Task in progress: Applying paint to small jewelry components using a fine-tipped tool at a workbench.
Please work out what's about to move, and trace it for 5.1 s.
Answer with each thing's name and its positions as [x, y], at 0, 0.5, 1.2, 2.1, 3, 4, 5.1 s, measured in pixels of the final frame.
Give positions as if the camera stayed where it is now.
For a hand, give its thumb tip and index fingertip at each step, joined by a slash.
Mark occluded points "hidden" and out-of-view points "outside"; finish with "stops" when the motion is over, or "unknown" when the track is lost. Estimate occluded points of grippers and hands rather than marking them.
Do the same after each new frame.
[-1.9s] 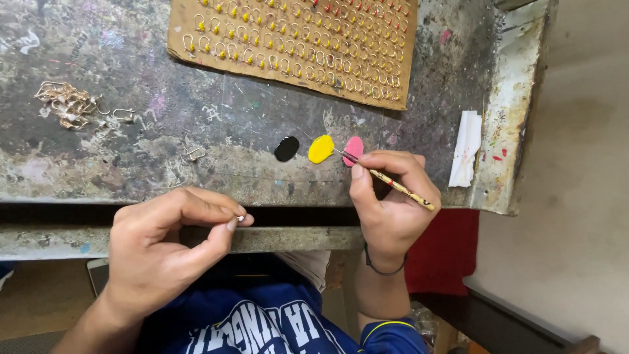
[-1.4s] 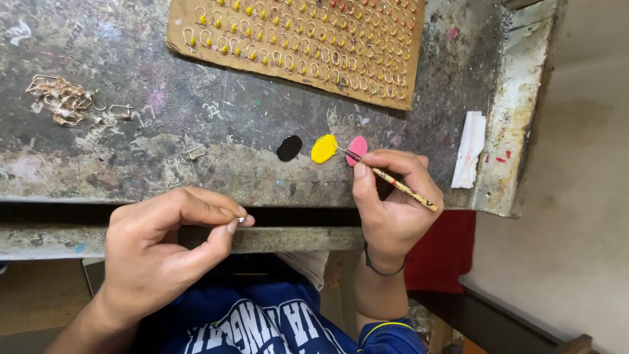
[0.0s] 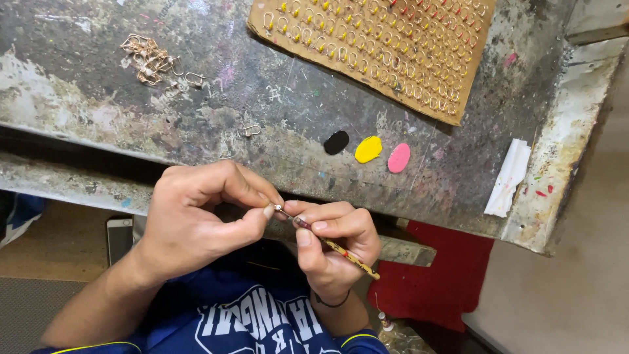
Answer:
fine-tipped paint tool: [332, 245] [332, 244] [331, 245] [331, 243] [346, 253] [475, 240] [453, 208]
right hand: [302, 228]/[320, 233] [302, 228]/[320, 232] [303, 228]/[321, 232] [303, 228]/[320, 227] [326, 235]/[346, 235] [460, 214]/[466, 215] [432, 186]/[433, 188]

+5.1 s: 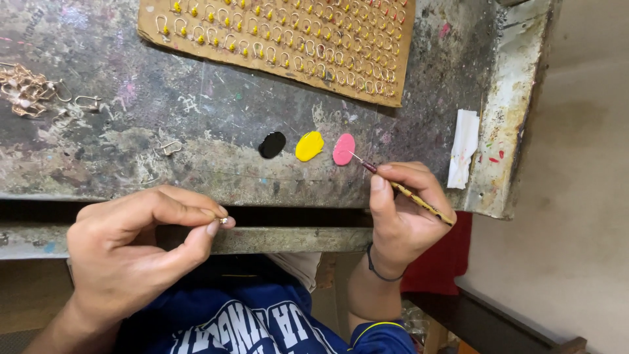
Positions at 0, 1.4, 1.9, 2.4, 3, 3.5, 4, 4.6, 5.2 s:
fine-tipped paint tool: [404, 191] [288, 246] stops
right hand: [380, 172]/[382, 173] [256, 237]/[277, 237] [256, 236]/[276, 237] [256, 237]/[275, 239] [259, 238]/[277, 236] [257, 235]/[275, 236] stops

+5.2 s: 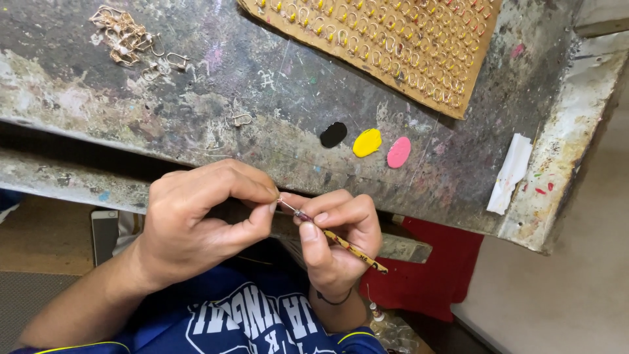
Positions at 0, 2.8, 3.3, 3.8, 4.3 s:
fine-tipped paint tool: [333, 236] [500, 261] [508, 265] [495, 266] [476, 254]
right hand: [307, 219]/[323, 224] [490, 240]/[492, 240] [502, 246]/[504, 245] [492, 249]/[482, 230] [454, 224]/[459, 224]

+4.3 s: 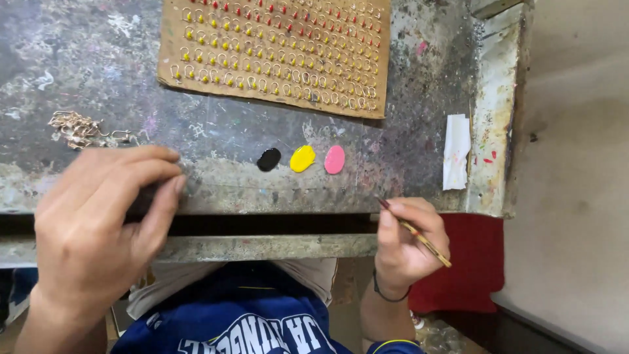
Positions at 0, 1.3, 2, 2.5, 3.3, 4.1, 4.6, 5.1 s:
fine-tipped paint tool: [415, 232] [326, 185] [321, 184] [359, 243] [290, 257] stops
left hand: [186, 175]/[178, 179] [233, 239]/[240, 239] [232, 230]/[233, 231] [222, 232]/[219, 237] stops
right hand: [389, 210]/[396, 209] [303, 169]/[301, 175] [300, 168]/[297, 173] [326, 220]/[335, 218] [254, 247]/[270, 248] [249, 245]/[266, 246] stops

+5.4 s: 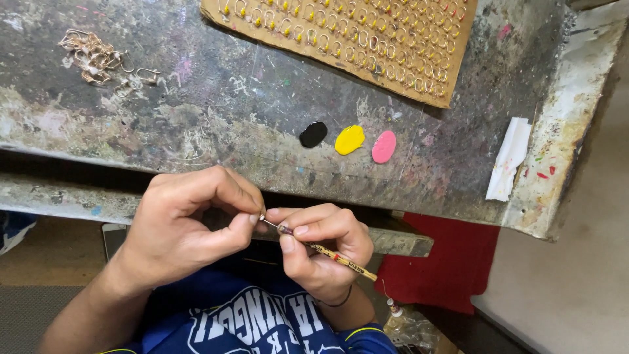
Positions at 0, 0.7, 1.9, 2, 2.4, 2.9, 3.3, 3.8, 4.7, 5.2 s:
fine-tipped paint tool: [323, 251] [322, 251] [346, 258] [408, 261] [501, 210] [453, 224] [416, 181] [414, 180] [326, 250] [323, 248]
small metal hook earring: [261, 217] [261, 217] [262, 217] [262, 215] [266, 206] stops
right hand: [283, 236]/[303, 237] [281, 236]/[301, 237] [315, 237]/[335, 235] [381, 225]/[399, 229] [499, 185]/[507, 190] [430, 196]/[438, 195] [389, 156]/[392, 159] [389, 156]/[393, 157] [294, 230]/[316, 234] [290, 228]/[311, 232]

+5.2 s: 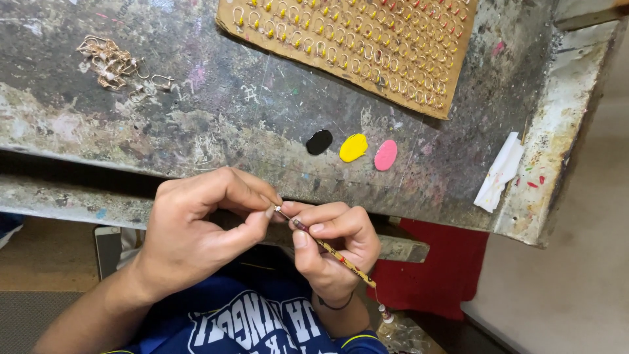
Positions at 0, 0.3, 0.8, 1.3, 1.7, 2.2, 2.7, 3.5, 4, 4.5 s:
fine-tipped paint tool: [329, 250] [329, 249] [328, 249] [328, 249] [340, 252] [502, 228] [506, 248] [430, 194] [439, 218] [339, 245]
left hand: [270, 210]/[262, 215] [271, 210]/[261, 215] [271, 210]/[261, 215] [271, 210]/[260, 214] [267, 210]/[262, 214] [267, 207]/[273, 210] [269, 210]/[267, 217] [275, 214]/[275, 211] [273, 211]/[268, 218] [274, 213]/[269, 214]
right hand: [297, 230]/[318, 234] [297, 230]/[317, 233] [299, 230]/[318, 234] [297, 231]/[317, 234] [311, 231]/[332, 233] [499, 198]/[506, 208] [490, 218]/[495, 219] [412, 175]/[417, 178] [420, 204]/[429, 202] [313, 230]/[328, 235]

